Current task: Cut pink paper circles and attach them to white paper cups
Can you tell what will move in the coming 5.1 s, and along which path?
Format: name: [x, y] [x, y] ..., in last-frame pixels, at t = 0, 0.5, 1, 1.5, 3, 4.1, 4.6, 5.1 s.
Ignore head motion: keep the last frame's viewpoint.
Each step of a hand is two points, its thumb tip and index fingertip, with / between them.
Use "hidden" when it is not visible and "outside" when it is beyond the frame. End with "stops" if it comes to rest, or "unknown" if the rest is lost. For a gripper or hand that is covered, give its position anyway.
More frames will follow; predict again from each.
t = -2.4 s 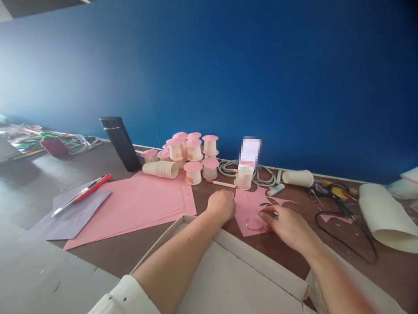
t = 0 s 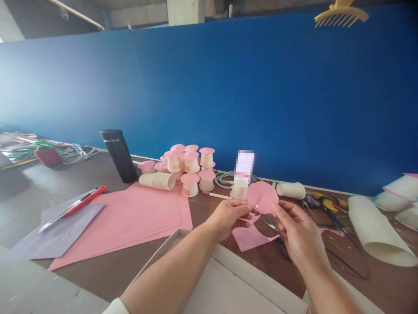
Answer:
pink paper circle: [263, 197] [262, 197] [262, 198] [262, 199] [260, 202] [261, 203] [259, 206] [255, 207]
left hand: [257, 205]/[258, 210] [258, 206]/[258, 210] [261, 207]/[259, 211] [261, 207]/[260, 212] [261, 210]/[256, 215] [263, 210]/[253, 217] [262, 211]/[255, 210] [257, 205]/[252, 210]
right hand: [274, 204]/[272, 202] [273, 204]/[273, 202] [272, 204]/[274, 204] [272, 208]/[276, 207] [269, 206]/[266, 204] [259, 209]/[257, 208] [262, 209]/[264, 209] [257, 210]/[260, 211]

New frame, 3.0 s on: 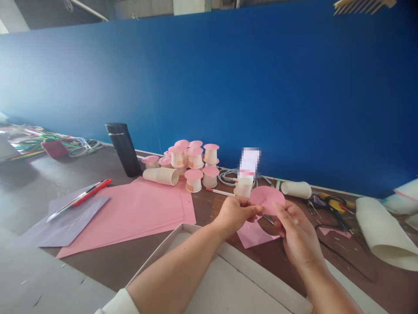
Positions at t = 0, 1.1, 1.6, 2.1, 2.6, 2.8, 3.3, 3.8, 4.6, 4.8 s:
pink paper circle: [267, 200] [268, 201] [266, 203] [262, 205] [262, 205] [262, 205] [261, 206] [262, 207] [265, 207] [267, 209]
left hand: [267, 207]/[262, 213] [270, 208]/[258, 214] [268, 209]/[261, 208] [263, 203]/[257, 207] [262, 204]/[257, 208] [261, 205]/[256, 208] [259, 208]/[254, 208] [260, 209]/[256, 210] [266, 212]/[257, 202] [267, 214]/[258, 201]
right hand: [275, 204]/[271, 202] [264, 206]/[262, 206] [267, 206]/[269, 207] [263, 208]/[265, 208] [263, 208]/[262, 209] [262, 208]/[262, 208] [262, 210]/[261, 210] [262, 210]/[260, 210] [264, 208]/[262, 207] [264, 207]/[264, 208]

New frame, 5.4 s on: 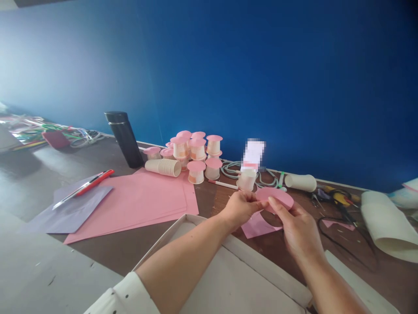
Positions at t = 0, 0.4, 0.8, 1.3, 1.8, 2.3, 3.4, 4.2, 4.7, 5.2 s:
pink paper circle: [274, 200] [272, 196] [275, 197] [273, 195] [265, 199] [272, 199] [266, 199] stops
left hand: [271, 202]/[262, 206] [271, 200]/[260, 204] [275, 206]/[269, 203] [269, 199]/[259, 202] [257, 195]/[260, 193] [249, 187]/[248, 185] [262, 192]/[258, 189] [264, 193]/[261, 191] [257, 185]/[261, 190] [265, 194]/[262, 191]
right hand: [271, 197]/[267, 198] [282, 195]/[271, 197] [277, 196]/[275, 198] [273, 197]/[272, 198] [275, 198]/[272, 196] [276, 198]/[277, 189] [271, 199]/[271, 190] [270, 198]/[268, 191] [276, 197]/[273, 191] [274, 198]/[270, 193]

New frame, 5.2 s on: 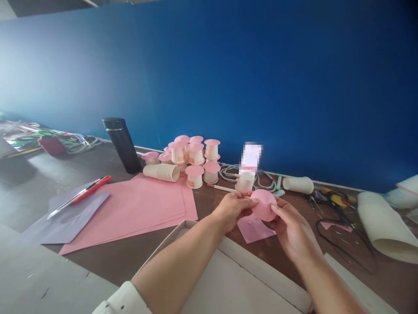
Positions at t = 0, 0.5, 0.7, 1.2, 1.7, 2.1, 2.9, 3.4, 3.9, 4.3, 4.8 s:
pink paper circle: [263, 205] [265, 204] [264, 204] [263, 204] [263, 204] [262, 203] [266, 200] [265, 201] [262, 201] [233, 181] [224, 191]
left hand: [263, 198]/[260, 195] [256, 188]/[258, 194] [261, 196]/[259, 195] [262, 198]/[256, 196] [264, 200]/[257, 199] [265, 202]/[258, 198] [258, 198]/[255, 198] [254, 194]/[254, 196] [260, 200]/[254, 198] [232, 179]/[227, 175] [222, 190]/[220, 184]
right hand: [272, 201]/[268, 196] [272, 201]/[270, 195] [271, 201]/[268, 195] [268, 201]/[266, 194] [266, 203]/[264, 197] [267, 203]/[264, 197] [269, 203]/[266, 197] [268, 204]/[266, 197] [269, 203]/[265, 196] [278, 200]/[279, 197] [259, 189]/[266, 183]

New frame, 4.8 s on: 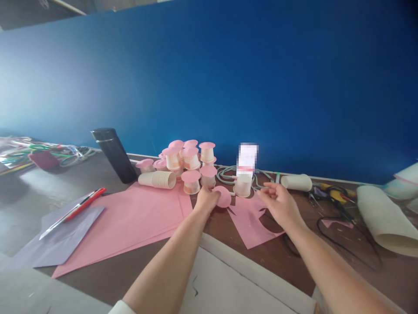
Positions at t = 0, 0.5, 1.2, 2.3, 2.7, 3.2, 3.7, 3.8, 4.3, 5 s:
pink paper circle: [221, 196] [221, 196] [220, 205] [215, 210] stops
white paper cup: [243, 185] [256, 178] [284, 207] [252, 208] [249, 224] [249, 224] [250, 220] [248, 218] [242, 197] [260, 196]
white and pink marker: [232, 194] [232, 194] [232, 194] [232, 194] [223, 191] [252, 175] [308, 207] [305, 205] [303, 207] [310, 229]
left hand: [220, 194]/[218, 188] [219, 193]/[214, 186] [217, 201]/[216, 192] [266, 231]/[252, 197] [222, 174]/[220, 175] [219, 179]/[221, 178] [258, 238]/[248, 193] [256, 237]/[248, 196] [249, 195]/[239, 189] [241, 187]/[246, 186]
right hand: [257, 192]/[263, 184] [254, 177]/[261, 168] [300, 196]/[271, 188] [269, 191]/[263, 182] [230, 191]/[227, 188] [254, 180]/[254, 181] [281, 195]/[280, 201] [276, 198]/[277, 204] [269, 202]/[269, 212] [270, 204]/[273, 210]

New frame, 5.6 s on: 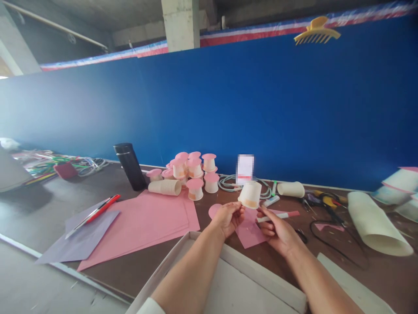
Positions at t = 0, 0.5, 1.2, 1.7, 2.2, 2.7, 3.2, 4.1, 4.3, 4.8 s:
white paper cup: [250, 194] [247, 203] [240, 207] [240, 207] [240, 207] [241, 207] [245, 209] [254, 208] [254, 209] [243, 201]
white and pink marker: [278, 216] [275, 205] [253, 210] [276, 207] [281, 207] [286, 208] [260, 205] [278, 204] [276, 205] [274, 212]
left hand: [242, 202]/[241, 205] [241, 209]/[244, 212] [239, 190]/[240, 199] [259, 207]/[257, 212] [243, 194]/[243, 200] [243, 200]/[246, 194] [236, 204]/[235, 192] [242, 196]/[259, 199] [242, 196]/[259, 198] [241, 201]/[245, 195]
right hand: [260, 207]/[262, 208] [260, 207]/[261, 203] [255, 212]/[252, 207] [265, 203]/[264, 208] unknown

